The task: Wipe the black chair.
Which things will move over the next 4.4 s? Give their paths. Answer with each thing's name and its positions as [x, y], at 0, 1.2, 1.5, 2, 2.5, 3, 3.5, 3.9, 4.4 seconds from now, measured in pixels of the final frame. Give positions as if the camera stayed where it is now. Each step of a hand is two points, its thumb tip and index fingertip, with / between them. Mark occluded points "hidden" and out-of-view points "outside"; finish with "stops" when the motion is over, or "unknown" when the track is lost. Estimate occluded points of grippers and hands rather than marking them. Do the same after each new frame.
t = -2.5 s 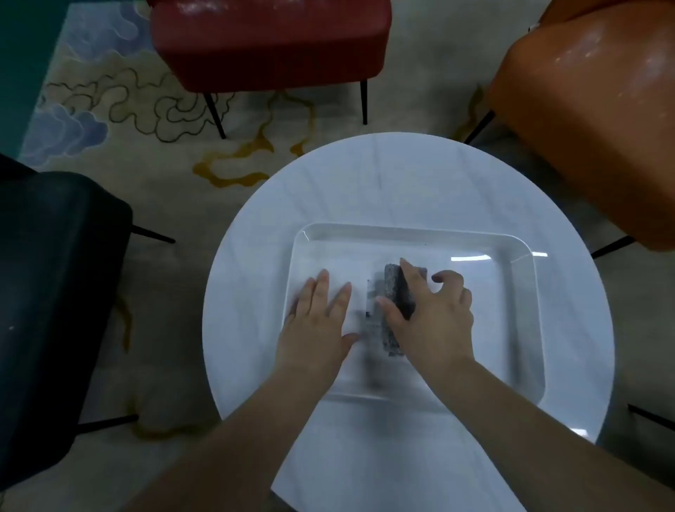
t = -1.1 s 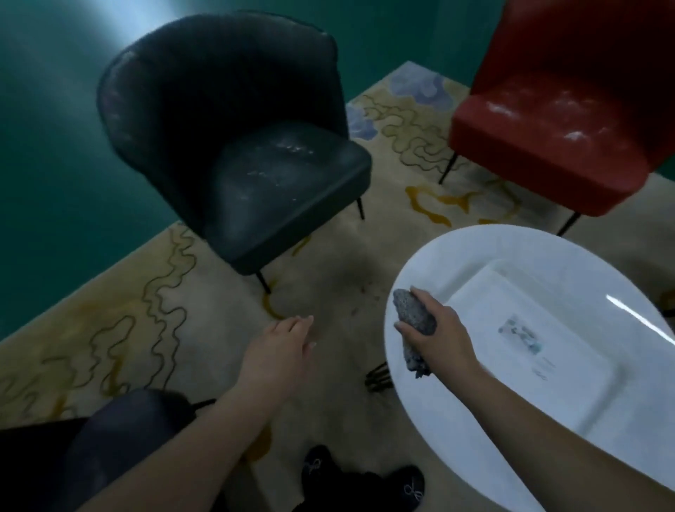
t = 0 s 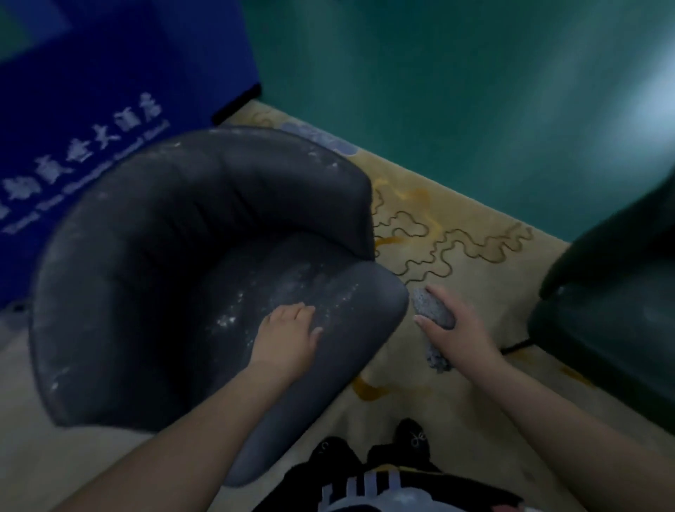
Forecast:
gray folded cloth: [433, 320] [257, 345] [231, 338] [222, 334] [223, 330] [203, 322] [191, 334] [192, 322] [186, 339]
left hand: [318, 324]/[310, 302] [225, 421]/[194, 407] [216, 400]/[192, 392] [222, 381]/[198, 373] [219, 385]/[197, 373] [219, 387]/[196, 376] [221, 388]/[197, 376] [220, 389]/[197, 377] [217, 401]/[195, 389]
right hand: [416, 315]/[425, 282] [253, 357]/[235, 330] [225, 341]/[216, 322] [233, 334]/[215, 328] [231, 323]/[217, 324] [209, 318]/[199, 313] [194, 339]/[176, 328] [201, 321]/[191, 321] [191, 337]/[183, 339]

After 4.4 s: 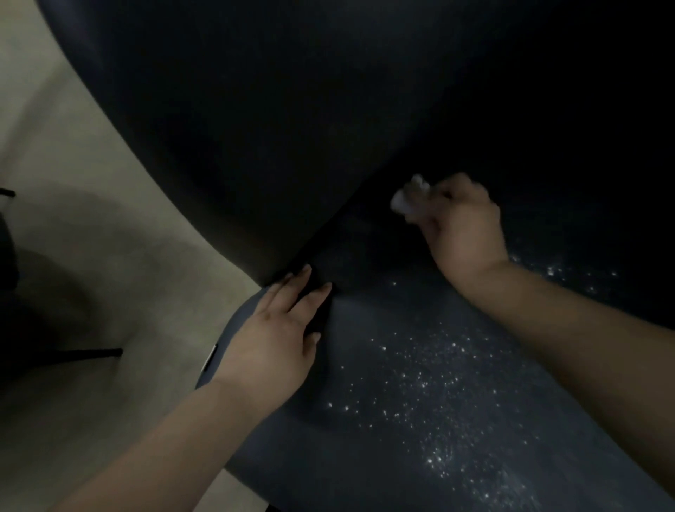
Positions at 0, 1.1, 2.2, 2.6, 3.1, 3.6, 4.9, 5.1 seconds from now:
gray folded cloth: [411, 200] [356, 368] [412, 393] [458, 414] [519, 344] [524, 346] [553, 242] [492, 253]
left hand: [321, 326]/[329, 272] [295, 390]/[307, 335] [297, 402]/[310, 347] [338, 398]/[353, 344] [376, 385]/[388, 333] [394, 350]/[402, 301] [418, 296]/[429, 249] [436, 295]/[444, 249]
right hand: [419, 209]/[408, 193] [350, 395]/[335, 364] [410, 400]/[402, 380] [453, 426]/[438, 410] [513, 359]/[509, 331] [502, 366]/[512, 327] [540, 253]/[547, 228] [480, 270]/[482, 239]

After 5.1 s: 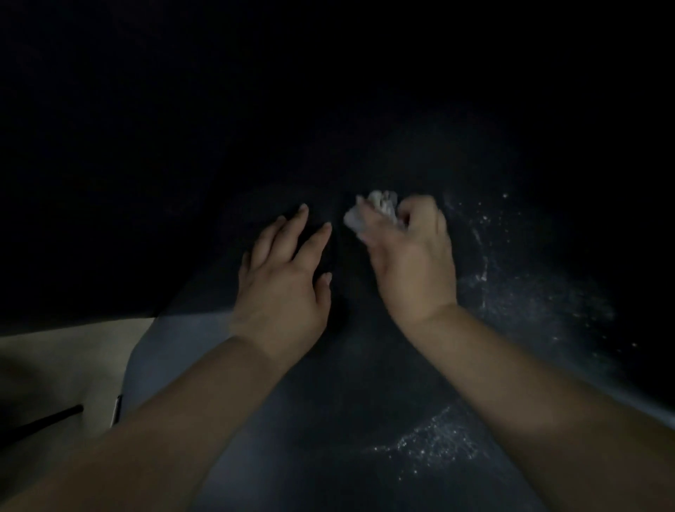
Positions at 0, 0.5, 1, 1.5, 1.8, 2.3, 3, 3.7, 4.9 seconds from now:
gray folded cloth: [373, 212] [433, 191] [501, 169] [558, 187] [493, 216] [523, 210] [440, 352] [476, 312] [421, 469]
left hand: [327, 274]/[324, 223] [357, 270]/[358, 218] [389, 255]/[393, 206] [403, 256]/[404, 206] [401, 256]/[406, 204] [385, 280]/[390, 230] [366, 368]/[374, 317] [321, 371]/[336, 338] [297, 440]/[311, 396]
right hand: [366, 234]/[359, 201] [423, 206]/[416, 178] [485, 180]/[489, 163] [547, 199]/[545, 174] [487, 228]/[478, 197] [514, 229]/[521, 183] [435, 376]/[423, 340] [462, 326]/[463, 293] [426, 483]/[409, 452]

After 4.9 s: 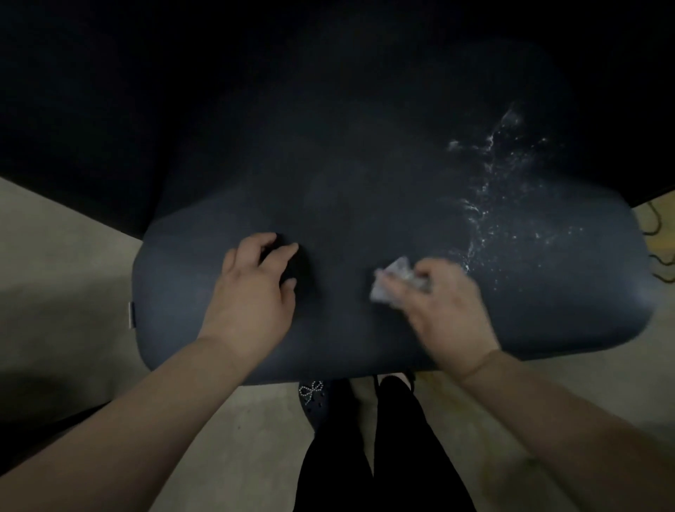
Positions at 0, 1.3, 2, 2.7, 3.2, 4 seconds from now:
gray folded cloth: [397, 282] [441, 258] [485, 157] [567, 227] [580, 177] [572, 153]
left hand: [286, 283]/[289, 247] [375, 221]/[384, 191] [376, 210]/[387, 177] [401, 193]/[411, 165] [400, 187]/[412, 162] [400, 184]/[413, 159]
right hand: [405, 295]/[382, 269] [439, 272]/[423, 246] [478, 174]/[474, 141] [558, 243]/[556, 205] [573, 189]/[586, 155] [554, 155]/[570, 137]

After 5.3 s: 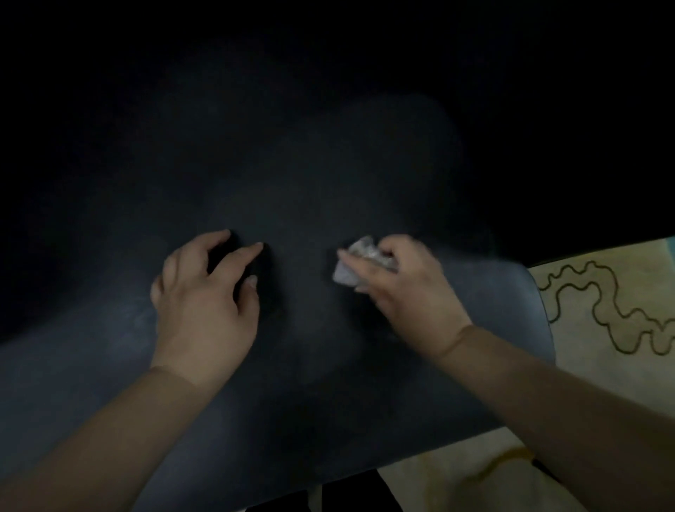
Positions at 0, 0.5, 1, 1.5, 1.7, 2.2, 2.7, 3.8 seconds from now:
gray folded cloth: [363, 262] [374, 281] [430, 309] [515, 290] [508, 308] [440, 180] [476, 190] [307, 164]
left hand: [246, 282]/[254, 246] [240, 294]/[246, 258] [264, 304]/[269, 264] [289, 295]/[296, 255] [287, 292]/[297, 255] [284, 281]/[295, 251] [265, 279]/[272, 250] [187, 266]/[183, 228]
right hand: [360, 278]/[344, 245] [374, 299]/[360, 267] [427, 323]/[421, 287] [494, 286]/[549, 261] [491, 311]/[534, 285] [423, 193]/[445, 161] [465, 190]/[493, 173] [304, 183]/[283, 150]

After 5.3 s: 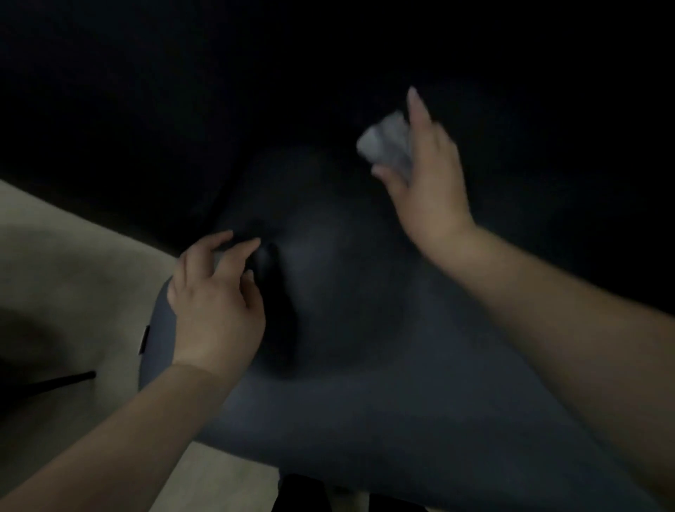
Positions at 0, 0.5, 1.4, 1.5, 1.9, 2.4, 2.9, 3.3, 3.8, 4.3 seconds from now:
gray folded cloth: [388, 147] [315, 359] [573, 429] [549, 428] [421, 408] [346, 410] outside hidden hidden hidden
left hand: [245, 275]/[251, 240] [237, 323]/[239, 286] [300, 363]/[312, 322] [292, 368]/[305, 325] [282, 382]/[289, 337] [257, 418]/[263, 364] outside unknown
right hand: [376, 167]/[404, 99] [327, 378]/[297, 345] [566, 439]/[599, 409] [536, 445]/[571, 416] [414, 420]/[454, 392] [339, 427]/[374, 381] unknown

